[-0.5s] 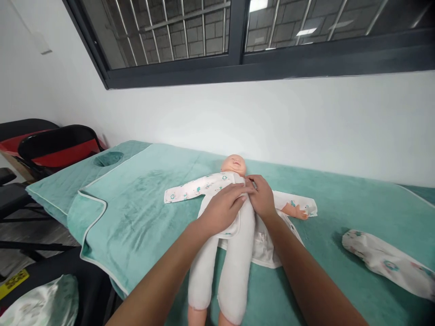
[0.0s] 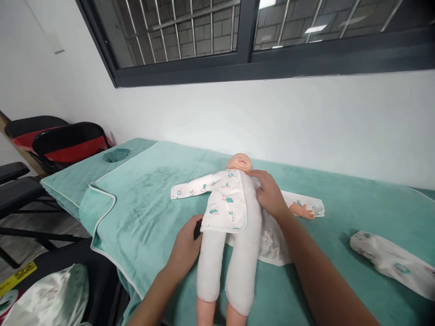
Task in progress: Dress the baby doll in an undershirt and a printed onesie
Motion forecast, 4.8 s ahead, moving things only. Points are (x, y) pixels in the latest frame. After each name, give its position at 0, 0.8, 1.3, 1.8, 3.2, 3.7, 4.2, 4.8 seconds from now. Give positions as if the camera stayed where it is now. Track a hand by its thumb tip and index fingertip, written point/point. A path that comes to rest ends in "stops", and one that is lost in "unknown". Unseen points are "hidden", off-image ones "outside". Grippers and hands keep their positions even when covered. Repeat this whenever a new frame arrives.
baby doll: (235, 225) (235, 225) (237, 228) (228, 225) stops
white printed baby shirt: (228, 204) (228, 204) (237, 199) (256, 218) (260, 205) (254, 206) (246, 204) (214, 199)
left hand: (205, 231)/(209, 217) (194, 246)/(201, 251) (281, 202)/(287, 200) (268, 186)/(276, 183) (260, 174)/(260, 177) (248, 180)/(255, 175) (232, 184)/(233, 179) (228, 221)/(233, 214)
right hand: (260, 190)/(247, 176) (271, 199)/(268, 196) (313, 198)/(308, 209) (295, 200)/(295, 204) (260, 228)/(250, 202) (251, 234)/(240, 219) (247, 244)/(253, 230) (252, 244)/(246, 245)

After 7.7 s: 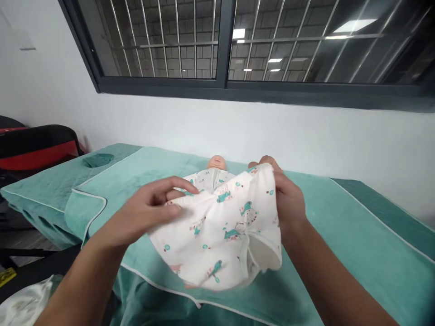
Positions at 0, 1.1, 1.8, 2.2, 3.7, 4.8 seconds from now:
white printed baby pants: (221, 231) (213, 230) (211, 237) (205, 240) (222, 264) (216, 234)
left hand: (184, 205)/(191, 198) (218, 232)/(211, 238) (205, 209)/(209, 210) (206, 221)/(215, 228) (211, 243)/(213, 247) (207, 224)/(207, 222)
right hand: (258, 177)/(270, 182) (239, 177)/(231, 192) (228, 202)/(222, 214) (231, 207)/(211, 206) unknown

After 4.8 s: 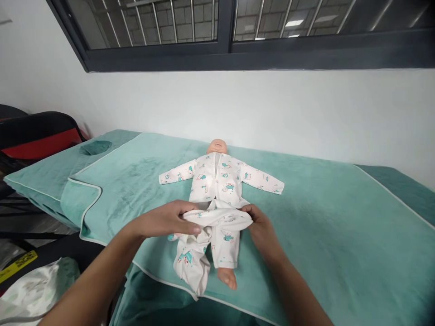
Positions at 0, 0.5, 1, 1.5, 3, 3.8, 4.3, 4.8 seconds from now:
white printed baby pants: (209, 237) (201, 231) (200, 230) (200, 229) (193, 231) (194, 265) (197, 264) (190, 239)
left hand: (199, 224)/(201, 219) (216, 193)/(215, 198) (200, 205)/(207, 206) (199, 199)/(208, 201) (189, 197)/(196, 200) (173, 268)/(176, 256) (176, 248)/(181, 247) (183, 200)/(182, 207)
right hand: (239, 218)/(240, 217) (221, 219)/(216, 199) (203, 198)/(203, 196) (212, 196)/(210, 194) (193, 228)/(187, 216) (201, 233)/(202, 230) (199, 242)/(201, 242) (198, 226)/(192, 225)

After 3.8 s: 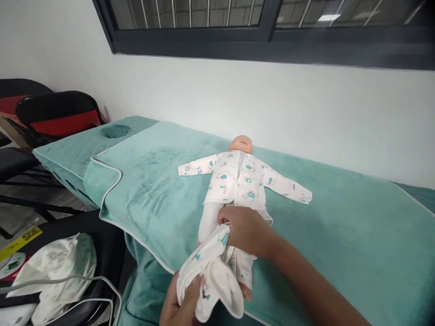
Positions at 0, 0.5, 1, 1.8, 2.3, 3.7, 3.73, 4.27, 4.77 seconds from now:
white printed baby shirt: (237, 179) (237, 179) (237, 179) (238, 176) (266, 185) (277, 178) stops
white printed baby pants: (217, 267) (219, 265) (213, 238) (223, 235) (223, 235) (229, 234) (228, 232) (231, 226) (235, 225)
left hand: (201, 268)/(197, 254) (199, 246)/(202, 245) (207, 197)/(204, 203) (226, 197)/(230, 188) (189, 175)/(188, 178) (211, 187)/(211, 190) (212, 184)/(212, 187) (211, 184)/(209, 190) (211, 191)/(212, 192)
right hand: (226, 234)/(228, 231) (224, 243)/(226, 244) (224, 226)/(217, 224) (238, 200)/(244, 193) (303, 202)/(303, 206) (258, 219)/(265, 231) (256, 218)/(264, 230) (261, 209)/(273, 217) (261, 191)/(263, 200)

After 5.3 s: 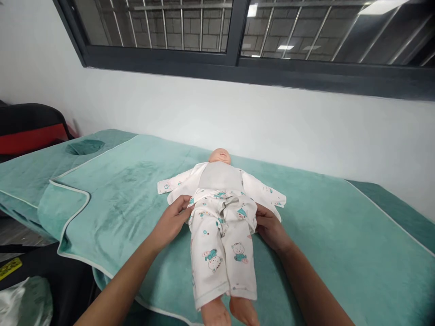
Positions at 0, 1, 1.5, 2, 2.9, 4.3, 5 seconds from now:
baby doll: (222, 199) (220, 200) (216, 199) (221, 195) (218, 194) (213, 197) (213, 197)
white printed baby pants: (223, 237) (220, 236) (212, 231) (223, 228) (220, 229) (211, 228) (210, 223)
left hand: (195, 204)/(197, 203) (207, 213)/(203, 207) (200, 197)/(194, 191) (207, 193)/(207, 190) (206, 193)/(206, 188) (196, 178)/(191, 181) (199, 164)/(196, 166)
right hand: (246, 218)/(243, 214) (241, 217)/(237, 212) (242, 217)/(239, 211) (242, 195)/(245, 199) (241, 192)/(243, 194) (228, 176)/(229, 180) (228, 168)/(229, 173)

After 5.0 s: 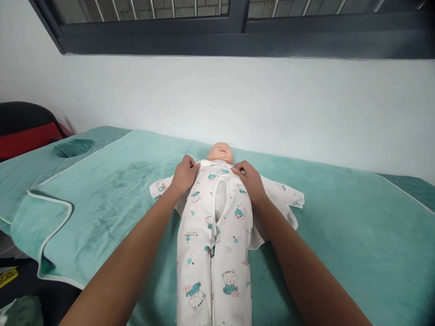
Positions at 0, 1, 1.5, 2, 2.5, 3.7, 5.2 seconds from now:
baby doll: (216, 205) (216, 205) (216, 205) (221, 200) (219, 200) (222, 197) (224, 209)
white printed baby pants: (215, 237) (215, 241) (217, 243) (220, 236) (217, 236) (223, 233) (225, 238)
left hand: (198, 165)/(194, 168) (196, 171)/(197, 169) (194, 196)/(199, 195) (198, 198)/(204, 194) (204, 187)/(203, 184) (204, 192)/(198, 180) unknown
right hand: (235, 169)/(237, 174) (242, 177)/(241, 176) (244, 196)/(236, 195) (240, 198)/(233, 190) (237, 190)/(235, 184) (245, 187)/(244, 188) (233, 250)/(225, 234)

